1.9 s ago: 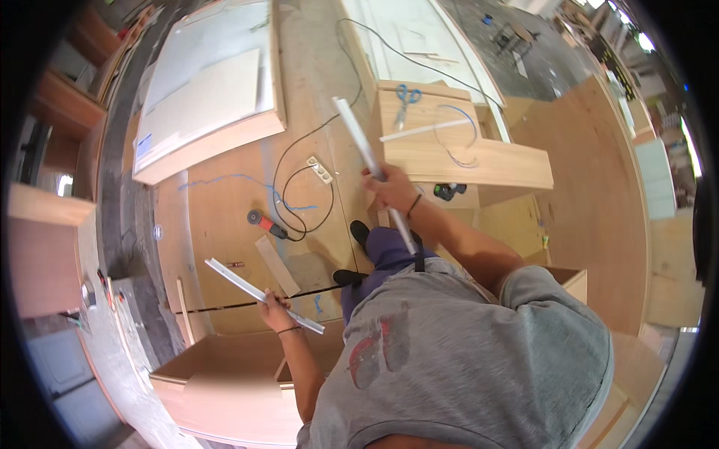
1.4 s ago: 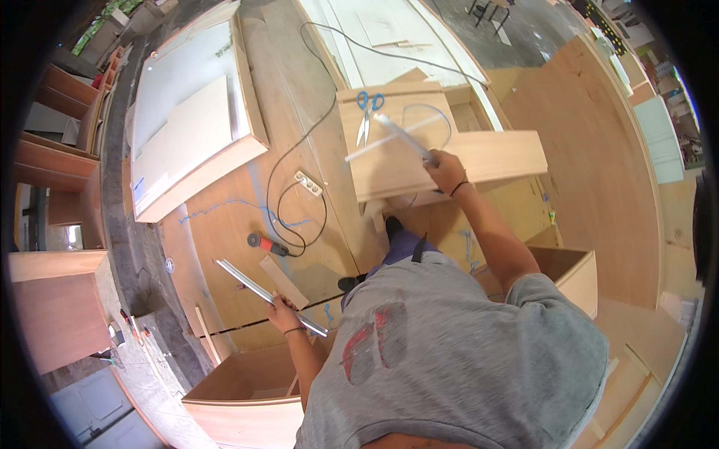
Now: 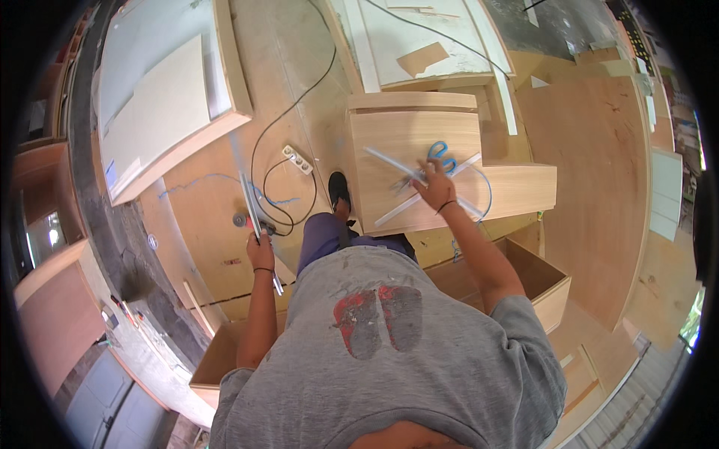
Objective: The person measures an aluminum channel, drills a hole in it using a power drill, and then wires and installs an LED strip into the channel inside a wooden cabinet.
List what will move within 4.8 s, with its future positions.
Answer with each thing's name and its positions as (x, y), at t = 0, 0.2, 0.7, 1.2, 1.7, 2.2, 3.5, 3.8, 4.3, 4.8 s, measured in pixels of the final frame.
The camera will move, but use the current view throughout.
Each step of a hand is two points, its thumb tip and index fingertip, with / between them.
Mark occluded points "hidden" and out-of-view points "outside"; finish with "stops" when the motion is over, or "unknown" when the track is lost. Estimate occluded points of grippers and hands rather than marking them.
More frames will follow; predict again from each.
aluminum channel: (425, 181) (431, 135) (417, 108) stops
aluminum channel: (259, 236) (253, 252) (257, 297) (252, 286) (251, 286) (252, 282) (262, 286) (260, 281) (264, 279) (257, 279)
left hand: (264, 230)/(266, 237) (257, 248)/(260, 254) (261, 292)/(265, 299) (256, 280)/(260, 288) (256, 282)/(260, 290) (257, 279)/(260, 286) (266, 283)/(269, 291) (266, 279)/(269, 287) (268, 279)/(271, 285) (261, 273)/(264, 282)
right hand: (416, 181)/(417, 162) (423, 139)/(421, 124) (417, 112)/(408, 107) (409, 112)/(400, 107) (418, 112)/(407, 105) (416, 113)/(404, 105) (380, 107)/(375, 107) (379, 112)/(377, 112) (383, 121)/(374, 107) (377, 134)/(390, 105)

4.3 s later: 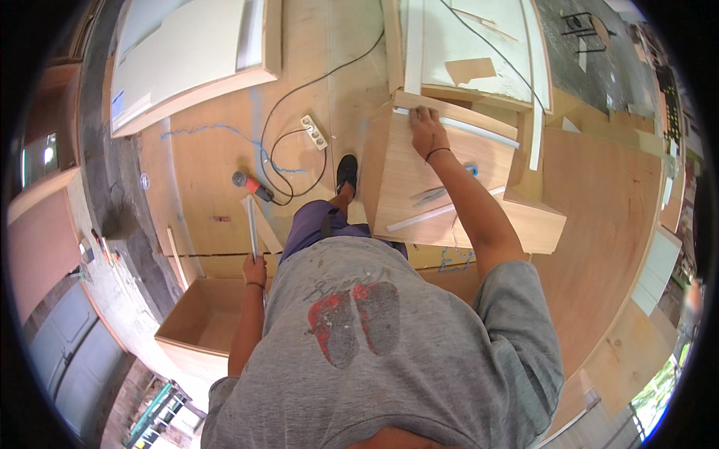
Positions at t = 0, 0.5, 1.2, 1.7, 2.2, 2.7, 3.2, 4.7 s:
aluminum channel: (255, 254) (248, 252) (251, 246) (250, 239) (270, 259) (293, 328) (339, 320) (426, 172)
left hand: (259, 254)/(261, 261) (254, 247)/(254, 257) (257, 246)/(257, 252) (256, 238)/(257, 246) (274, 255)/(279, 262) (305, 322)/(300, 315) (359, 306)/(363, 300) (388, 268)/(390, 265)
right hand: (419, 127)/(413, 109) (409, 138)/(430, 112) (457, 139)/(483, 129) (452, 150)/(473, 130) (444, 140)/(463, 117) (410, 159)/(416, 132) (374, 308)/(362, 300) (420, 162)/(423, 162)

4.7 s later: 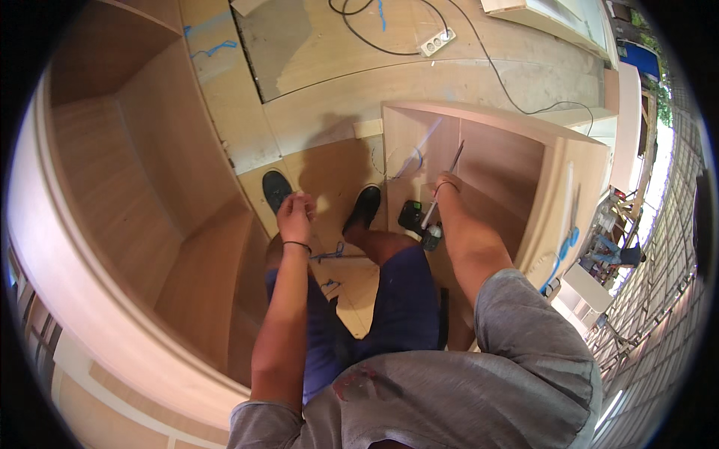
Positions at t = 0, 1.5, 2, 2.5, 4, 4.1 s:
aluminum channel: (443, 185) (393, 179) (375, 177) stops
left hand: (300, 191)/(304, 191) (317, 131)/(314, 122) (360, 114)/(361, 92) unknown
right hand: (440, 174)/(437, 177) (391, 186)/(394, 182) (386, 177)/(386, 174) (454, 119)/(459, 115) (447, 108)/(451, 104) (446, 113)/(450, 108)

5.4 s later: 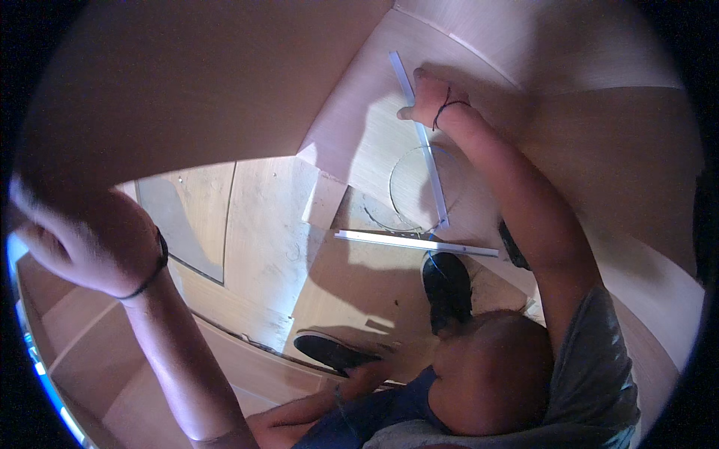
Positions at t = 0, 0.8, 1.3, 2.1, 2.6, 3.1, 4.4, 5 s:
aluminum channel: (417, 244) (417, 244) (417, 244) (417, 244) (402, 238) (462, 27) (465, 40) (486, 40)
white plastic diffuser strip: (424, 139) (460, 108) (466, 45) (425, 105) stops
left hand: (36, 210)/(32, 167) (264, 356)/(244, 320) (255, 393)/(227, 358) (261, 404)/(234, 368) (258, 412)/(230, 378) (260, 412)/(235, 378) (260, 407)/(234, 372) (250, 407)/(229, 369)
right hand: (406, 101)/(423, 93) (436, 65)/(438, 67) (455, 34)/(451, 27) (402, 152)/(396, 144) (374, 228)/(368, 215) (458, 30)/(451, 17) (470, 41)/(463, 31) (533, 85)/(530, 81)

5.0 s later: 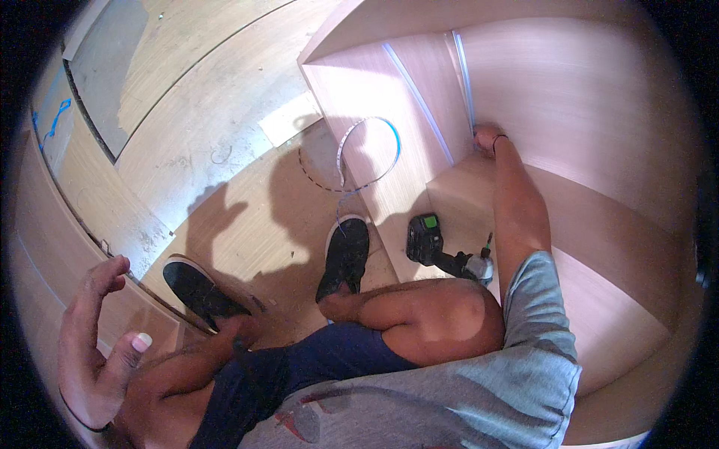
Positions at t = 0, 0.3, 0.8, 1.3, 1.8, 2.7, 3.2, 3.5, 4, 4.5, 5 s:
aluminum channel: (467, 93) (465, 93) (464, 93) (465, 91) (458, 96) (442, 118) (320, 246) (270, 252) (248, 243) (271, 252) (277, 236)
left hand: (141, 339)/(114, 263) (139, 338)/(114, 259) (136, 333)/(113, 258) (140, 336)/(113, 264) (160, 356)/(128, 279) (156, 357)/(125, 285) (300, 271)/(321, 228) (300, 255)/(299, 236) (287, 247)/(281, 237) (295, 255)/(284, 251) (296, 217)/(288, 247)
right hand: (478, 141)/(477, 137) (477, 129)/(475, 128) (477, 129)/(474, 127) (477, 129)/(477, 126) (467, 131)/(464, 129) (445, 160)/(434, 158) (398, 243)/(394, 251) (349, 230)/(341, 227) (332, 221)/(328, 221) (331, 233)/(332, 241) (333, 197)/(322, 189)

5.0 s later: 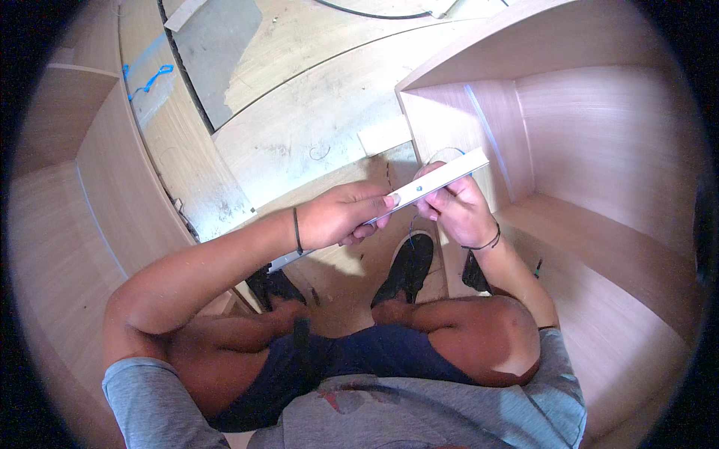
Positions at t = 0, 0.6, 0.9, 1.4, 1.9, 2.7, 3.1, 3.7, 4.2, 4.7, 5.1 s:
aluminum channel: (380, 211) (392, 208) (397, 212) (388, 211) (336, 175) (287, 178) (297, 180) (289, 177) (287, 181) (291, 177) hidden
cordless power drill: (480, 275) (480, 275) (480, 275) (480, 275) (480, 275) (493, 282) (494, 208) (424, 199) (418, 193) (427, 184) (417, 189)
left hand: (395, 201)/(381, 227) (403, 191)/(393, 221) (409, 184)/(400, 226) (400, 171)/(400, 211) (350, 124)/(364, 138) (302, 103)/(320, 116) (312, 101)/(341, 117) (304, 96)/(338, 114) (306, 100)/(339, 121) (316, 106)/(341, 124) unknown
right hand: (426, 192)/(417, 186) (431, 188)/(427, 178) (437, 179)/(446, 175) (430, 169)/(433, 167) (445, 230)/(440, 224) (486, 264)/(485, 257) (490, 198)/(488, 180) (432, 191)/(437, 162) (427, 194)/(432, 165) (429, 197)/(428, 166) (421, 200)/(423, 167)

